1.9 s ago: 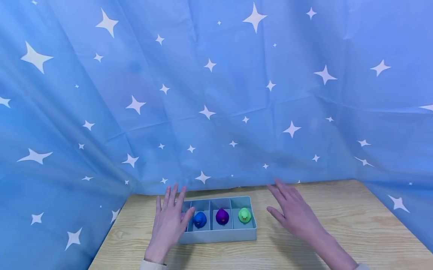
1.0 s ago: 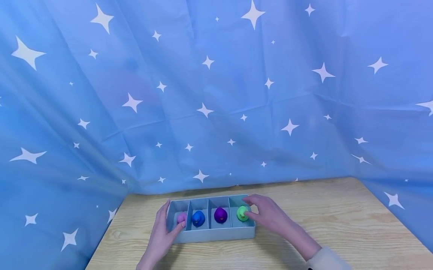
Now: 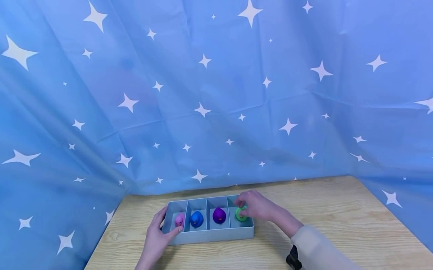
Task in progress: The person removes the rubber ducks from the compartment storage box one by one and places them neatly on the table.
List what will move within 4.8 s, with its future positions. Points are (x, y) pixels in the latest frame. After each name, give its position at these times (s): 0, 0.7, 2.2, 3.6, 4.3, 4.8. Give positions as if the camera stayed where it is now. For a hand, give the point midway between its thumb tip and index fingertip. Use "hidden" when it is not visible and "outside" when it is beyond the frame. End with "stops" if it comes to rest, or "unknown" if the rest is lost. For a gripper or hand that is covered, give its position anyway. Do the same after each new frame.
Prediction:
green rubber duck: (241, 214) (241, 216) (239, 216) (263, 203) (272, 212) (271, 213)
right hand: (242, 211) (245, 215) (241, 217) (267, 204) (278, 213) (276, 215)

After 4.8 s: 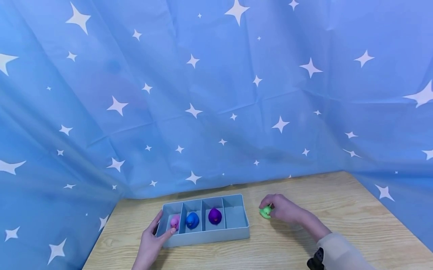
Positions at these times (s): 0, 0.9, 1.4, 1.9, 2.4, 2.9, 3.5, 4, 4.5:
right hand: (271, 214) (258, 201) (234, 201) (214, 210) (214, 213) (218, 213) (216, 215) (214, 216) (216, 208)

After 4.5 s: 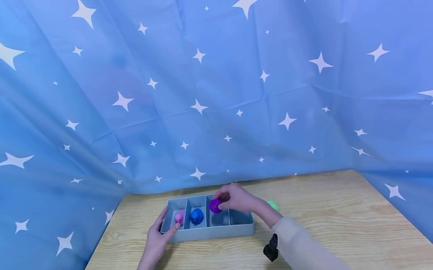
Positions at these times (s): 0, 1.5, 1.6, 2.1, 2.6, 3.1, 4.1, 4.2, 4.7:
purple rubber duck: (216, 205) (281, 198) (285, 201) (294, 206) (292, 206) stops
right hand: (221, 205) (287, 198) (291, 201) (302, 208) (299, 210) (298, 209) (245, 195) (237, 197) (207, 210)

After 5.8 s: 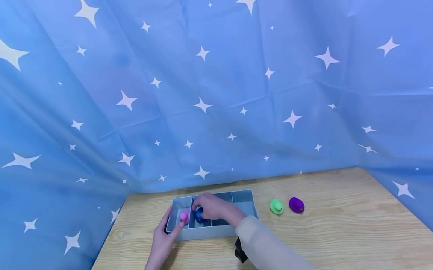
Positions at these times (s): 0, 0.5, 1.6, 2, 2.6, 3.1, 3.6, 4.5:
blue rubber duck: (200, 215) (199, 215) (200, 204) (218, 197) (250, 194) (279, 194) (305, 197) (318, 204)
right hand: (201, 213) (202, 215) (204, 202) (222, 194) (254, 191) (284, 192) (311, 196) (324, 204)

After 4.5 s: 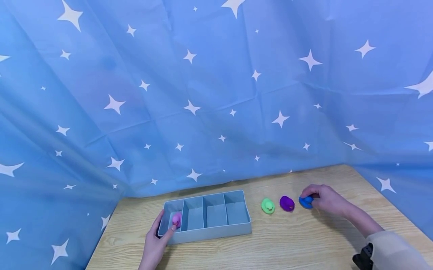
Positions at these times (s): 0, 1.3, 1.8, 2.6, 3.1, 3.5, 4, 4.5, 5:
right hand: (312, 201) (286, 193) (250, 197) (196, 217) (179, 220) (176, 216) (174, 220) (177, 221) (177, 224)

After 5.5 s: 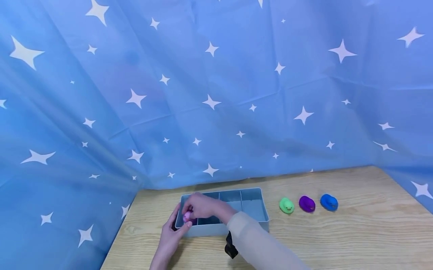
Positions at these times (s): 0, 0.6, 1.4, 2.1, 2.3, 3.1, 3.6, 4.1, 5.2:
pink rubber duck: (188, 218) (188, 214) (210, 198) (244, 190) (254, 190) (320, 187) (350, 197) (352, 201) (351, 200)
right hand: (190, 218) (191, 212) (212, 197) (247, 190) (259, 189) (325, 187) (355, 196) (358, 202) (356, 201)

